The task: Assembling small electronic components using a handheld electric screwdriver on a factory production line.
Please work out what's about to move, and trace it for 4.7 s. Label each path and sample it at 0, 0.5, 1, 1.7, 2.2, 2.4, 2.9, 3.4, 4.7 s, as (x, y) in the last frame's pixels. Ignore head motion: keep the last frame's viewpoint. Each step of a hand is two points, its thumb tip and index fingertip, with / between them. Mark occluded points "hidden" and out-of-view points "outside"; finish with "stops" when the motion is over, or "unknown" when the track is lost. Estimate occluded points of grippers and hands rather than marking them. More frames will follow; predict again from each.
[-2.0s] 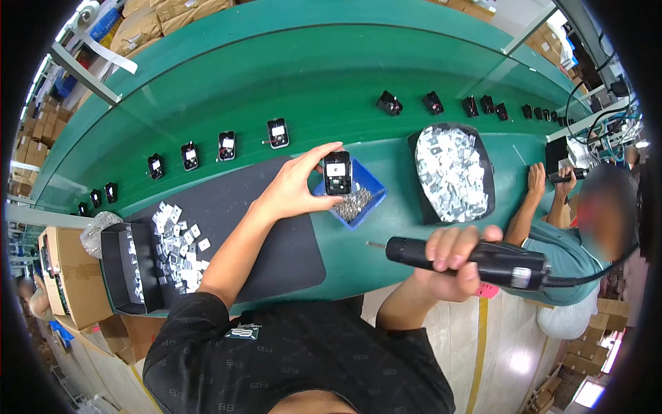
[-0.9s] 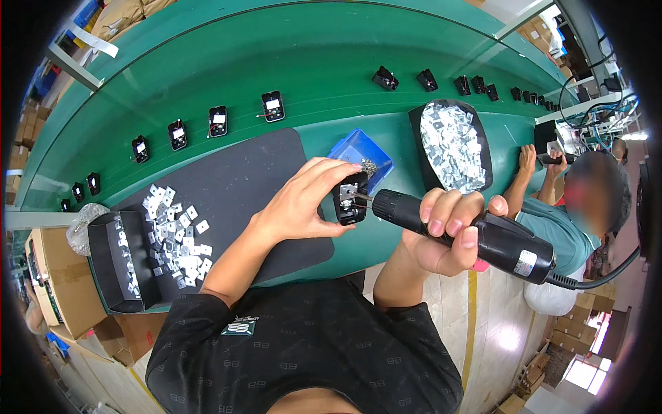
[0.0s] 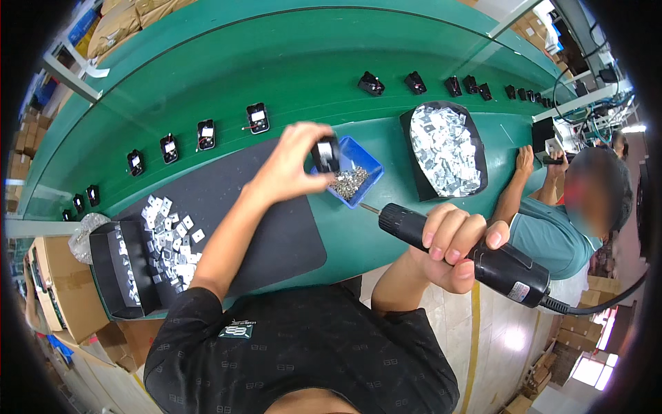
black electric screwdriver: (465, 252) (474, 238) (473, 242) (470, 239) (453, 241) (445, 243) (432, 235) (420, 234) (424, 228)
black plastic component housing: (326, 155) (284, 101) stops
left hand: (327, 177)/(329, 132) (310, 103)/(301, 71) (347, 176)/(347, 170) (354, 204)/(355, 198) (341, 222)/(343, 214) (341, 224)/(344, 217) (336, 223)/(343, 220) (330, 227)/(338, 219) (200, 241)/(196, 232)
right hand: (462, 269)/(496, 239) (461, 236)/(486, 208) (464, 242)/(486, 214) (493, 254)/(514, 218) unknown

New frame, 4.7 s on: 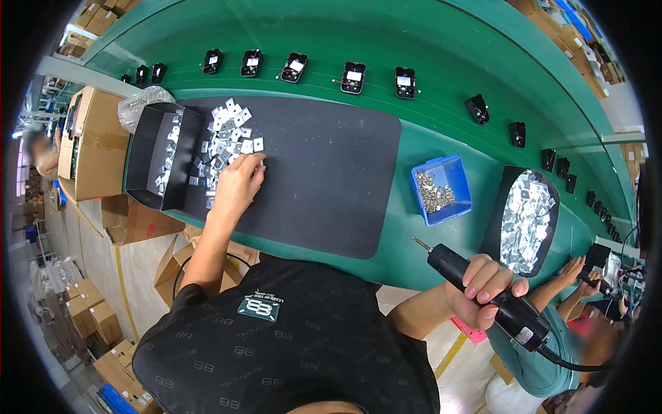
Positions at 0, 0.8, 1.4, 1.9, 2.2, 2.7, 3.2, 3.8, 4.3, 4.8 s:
black electric screwdriver: (486, 295) (505, 328) (509, 324) (508, 322) (507, 322) (508, 321) (511, 327) (524, 309) (516, 318) (512, 323)
black plastic component housing: (477, 109) (477, 109) (477, 109) (480, 114) (478, 113) (473, 108) (476, 111) (438, 214) (436, 222) (433, 228)
small square metal plate: (260, 162) (438, 101) (460, 97) (463, 102) (462, 102) (458, 100) (461, 105) (428, 209) (430, 214) (429, 219)
left hand: (260, 170)/(262, 159) (439, 106)/(431, 99) (464, 101)/(457, 93) (466, 105)/(464, 99) (464, 103)/(461, 98) (460, 100)/(460, 88) (463, 126)/(468, 89) (416, 242)/(453, 193) (418, 250)/(456, 198) (415, 255)/(455, 206)
right hand: (491, 313)/(518, 289) (491, 327)/(520, 311) (494, 319)/(516, 306) (495, 316)/(517, 304) (493, 315)/(516, 304) (492, 312)/(516, 303) (498, 324)/(523, 310) (517, 327)/(558, 309) (511, 339)/(552, 324) (504, 340)/(545, 331)

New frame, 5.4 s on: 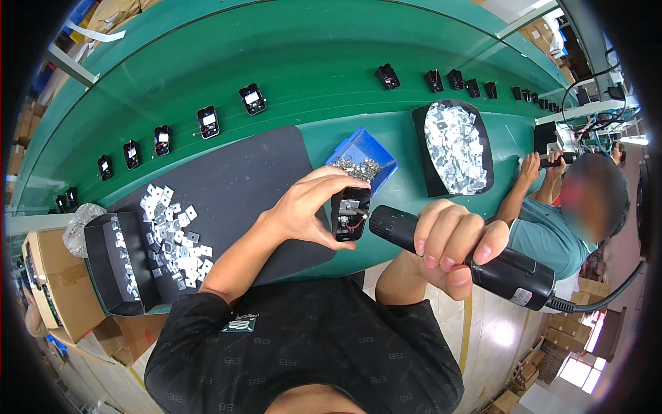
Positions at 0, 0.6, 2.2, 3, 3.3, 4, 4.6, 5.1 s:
black electric screwdriver: (463, 253) (461, 254) (477, 267) (481, 273) (483, 276) (483, 280) (480, 250) (467, 240)
black plastic component housing: (351, 214) (352, 221) (285, 102) stops
blue bin of screws: (362, 161) (362, 161) (362, 161) (350, 188) stops
small square metal plate: (349, 208) (351, 214) (283, 100) stops
left hand: (354, 243)/(363, 185) (354, 250)/(366, 195) (351, 184)/(364, 172) (336, 210)/(351, 200) (362, 192)/(364, 189) (375, 182)/(379, 171) (373, 198)/(378, 185) (371, 211)/(373, 197)
right hand: (458, 281)/(484, 252) (445, 281)/(475, 255) (460, 274)/(488, 254) (466, 279)/(493, 256) (471, 278)/(499, 258) (471, 281)/(498, 260) (484, 258)/(513, 230) (468, 245)/(499, 213)

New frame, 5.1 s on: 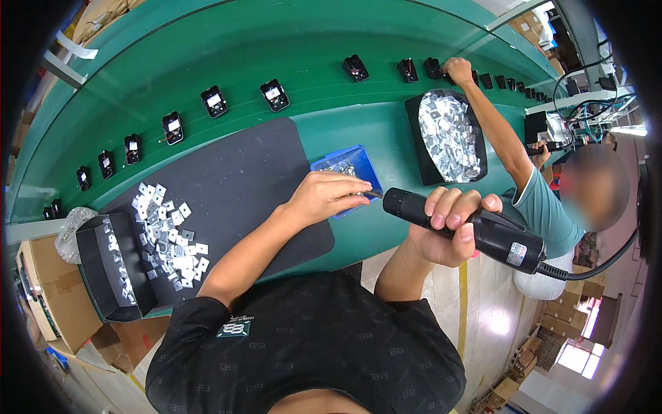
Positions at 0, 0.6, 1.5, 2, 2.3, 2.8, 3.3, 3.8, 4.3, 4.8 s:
black electric screwdriver: (464, 226) (457, 230) (450, 222) (452, 220) (462, 222) (484, 213) (484, 212) (482, 212) (487, 221) (489, 226)
black plastic component housing: (355, 68) (355, 68) (355, 68) (355, 68) (355, 68) (355, 68) (355, 68) (342, 74) (356, 79) (362, 181)
small square metal plate: hidden hidden hidden (186, 209) (195, 200) (264, 122) (333, 64) (328, 73) (342, 77) (354, 178)
left hand: (365, 202)/(366, 189) (363, 204)/(364, 191) (211, 203)/(201, 190) (193, 215)/(182, 207) (201, 209)/(194, 195) (264, 129)/(259, 122) (331, 65)/(323, 63) (325, 71)/(321, 54) (340, 98)/(333, 61) (349, 206)/(355, 155)
right hand: (466, 230)/(494, 199) (456, 231)/(482, 197) (456, 225)/(474, 195) (447, 223)/(468, 193) (454, 224)/(472, 196) (476, 215)/(487, 190) (468, 210)/(479, 187) (462, 210)/(476, 187) (471, 220)/(484, 196) (496, 241)/(522, 206)

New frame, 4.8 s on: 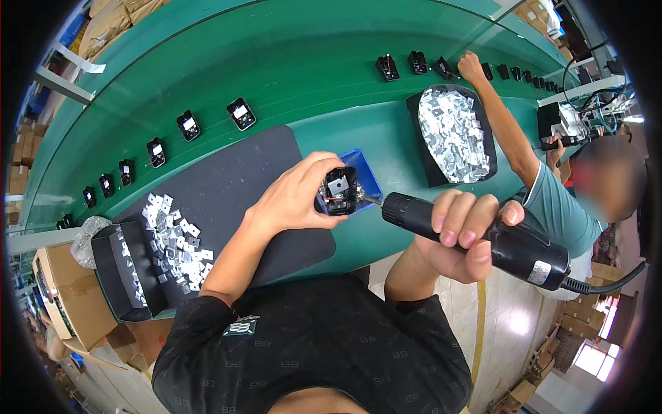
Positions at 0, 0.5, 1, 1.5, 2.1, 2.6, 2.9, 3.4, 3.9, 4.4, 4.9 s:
black electric screwdriver: (476, 236) (450, 243) (450, 242) (447, 248) (486, 252) (476, 226) (451, 222) (457, 188) (481, 168) (471, 168) (491, 184)
black plastic component housing: (339, 190) (339, 203) (342, 213) (345, 214) (337, 169) (270, 104) (260, 109) stops
small square metal plate: (338, 186) (340, 196) (341, 207) (345, 207) (335, 164) (268, 102) (259, 108) stops
left hand: (341, 213)/(342, 162) (340, 223)/(351, 173) (344, 233)/(354, 185) (347, 234)/(356, 186) (332, 187)/(342, 149) (276, 122)/(258, 83) (347, 196)/(353, 176) (355, 167)/(357, 156) (368, 179)/(365, 170) (373, 176)/(368, 174) (390, 160)/(397, 154)
right hand: (484, 254)/(516, 212) (446, 257)/(483, 216) (438, 251)/(466, 232) (424, 266)/(465, 228) (475, 264)/(509, 231) (453, 217)/(475, 194) (420, 210)/(445, 190) (425, 182)/(447, 155) (459, 175)/(477, 134) (487, 186)/(501, 143) (509, 201)/(528, 162)

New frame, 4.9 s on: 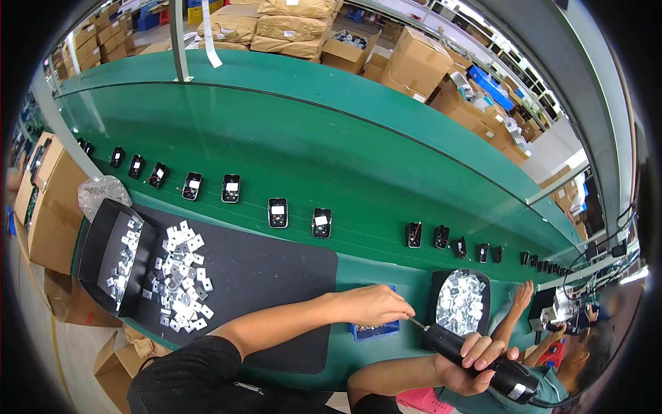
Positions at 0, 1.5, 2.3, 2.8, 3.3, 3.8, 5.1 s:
black electric screwdriver: (480, 362) (476, 376) stops
left hand: (403, 320)/(410, 317) (395, 332)/(424, 327) (395, 334)/(417, 330) (395, 336)/(417, 331) (396, 333)/(418, 329) (394, 333)/(421, 331) (406, 333)/(409, 322)
right hand: (489, 376)/(513, 350) (485, 401)/(517, 373) (490, 402)/(518, 374) (488, 402)/(518, 374) (487, 402)/(518, 373) (490, 401)/(519, 376) (491, 402)/(518, 380)

